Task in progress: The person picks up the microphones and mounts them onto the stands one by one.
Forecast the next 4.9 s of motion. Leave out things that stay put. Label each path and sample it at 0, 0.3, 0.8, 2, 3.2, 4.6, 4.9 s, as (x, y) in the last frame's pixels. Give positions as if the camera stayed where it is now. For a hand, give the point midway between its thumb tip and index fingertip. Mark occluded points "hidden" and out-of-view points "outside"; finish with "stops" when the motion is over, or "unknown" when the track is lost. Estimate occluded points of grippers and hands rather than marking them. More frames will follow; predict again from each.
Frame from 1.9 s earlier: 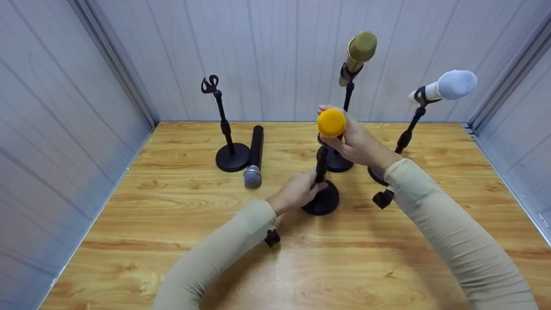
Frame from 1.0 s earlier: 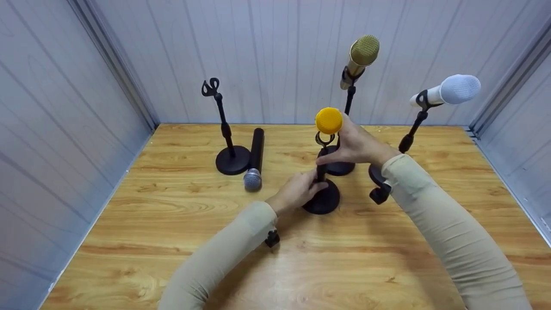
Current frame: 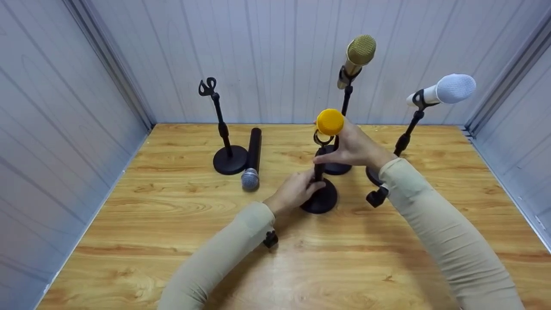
left hand: (321, 180) (319, 180) (321, 180) (318, 162) (323, 162) stops
right hand: (311, 141) (309, 142) (310, 142) (330, 175) (315, 198) stops

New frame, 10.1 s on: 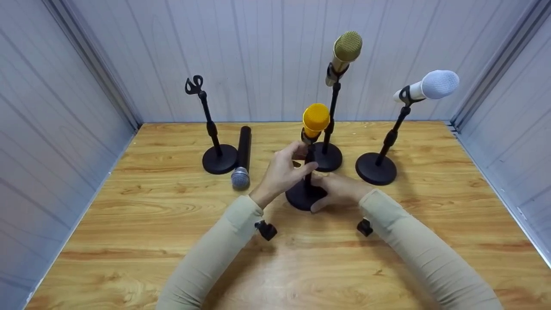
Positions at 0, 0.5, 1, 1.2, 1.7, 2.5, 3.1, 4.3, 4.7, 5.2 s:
orange microphone: (313, 125) (314, 124) (314, 124) (314, 124) (314, 124) (317, 102) (318, 95) stops
left hand: (312, 155) (312, 155) (314, 153) (314, 153) (313, 153) (314, 141) (316, 133) stops

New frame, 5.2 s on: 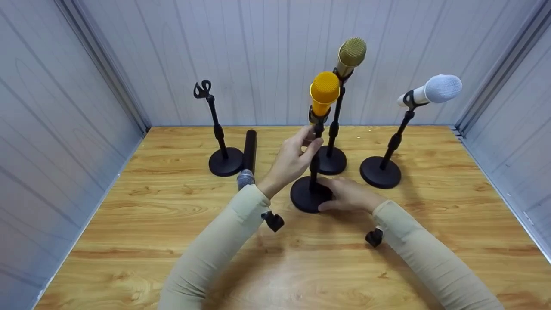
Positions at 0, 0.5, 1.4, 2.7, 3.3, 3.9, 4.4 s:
right hand: (310, 192) (314, 166) (309, 162) stops

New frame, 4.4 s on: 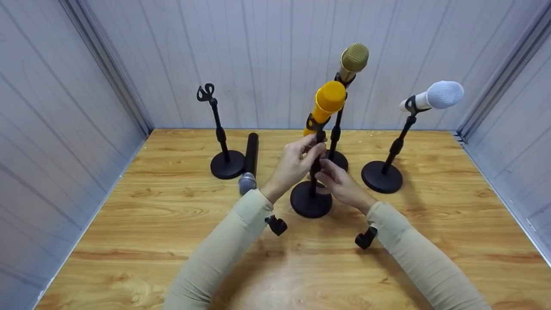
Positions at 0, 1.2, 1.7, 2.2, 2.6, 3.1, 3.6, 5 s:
orange microphone: (325, 107) (323, 107) (323, 107) (322, 107) (323, 108) (323, 107) (322, 108) (309, 100)
black microphone stand with round base: (314, 172) (314, 171) (314, 171) (314, 172) (314, 172) (314, 172) (314, 172) (304, 163)
left hand: (323, 144) (322, 147) (323, 152) (322, 152) (321, 154) (320, 155) (303, 193) (287, 196)
right hand: (310, 166) (310, 166) (311, 164) (310, 168) (310, 167) (308, 171) (318, 196) (307, 193)

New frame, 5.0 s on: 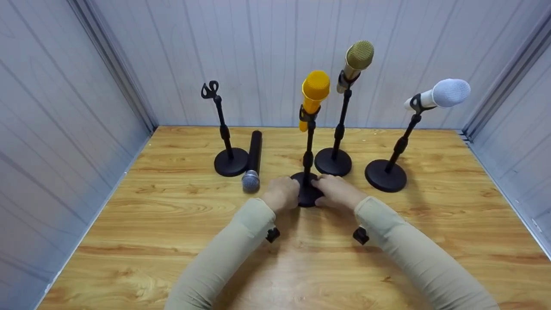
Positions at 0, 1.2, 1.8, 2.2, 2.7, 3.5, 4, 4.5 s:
orange microphone: (313, 98) (296, 81) (291, 77) stops
black microphone stand with round base: (307, 161) (296, 141) (292, 136) stops
left hand: (290, 193) (283, 168) (280, 162) (279, 160) (279, 160) (269, 157) (238, 154) (224, 149)
right hand: (310, 191) (299, 170) (295, 164) (294, 162) (293, 162) (291, 166) (271, 164) (254, 166)

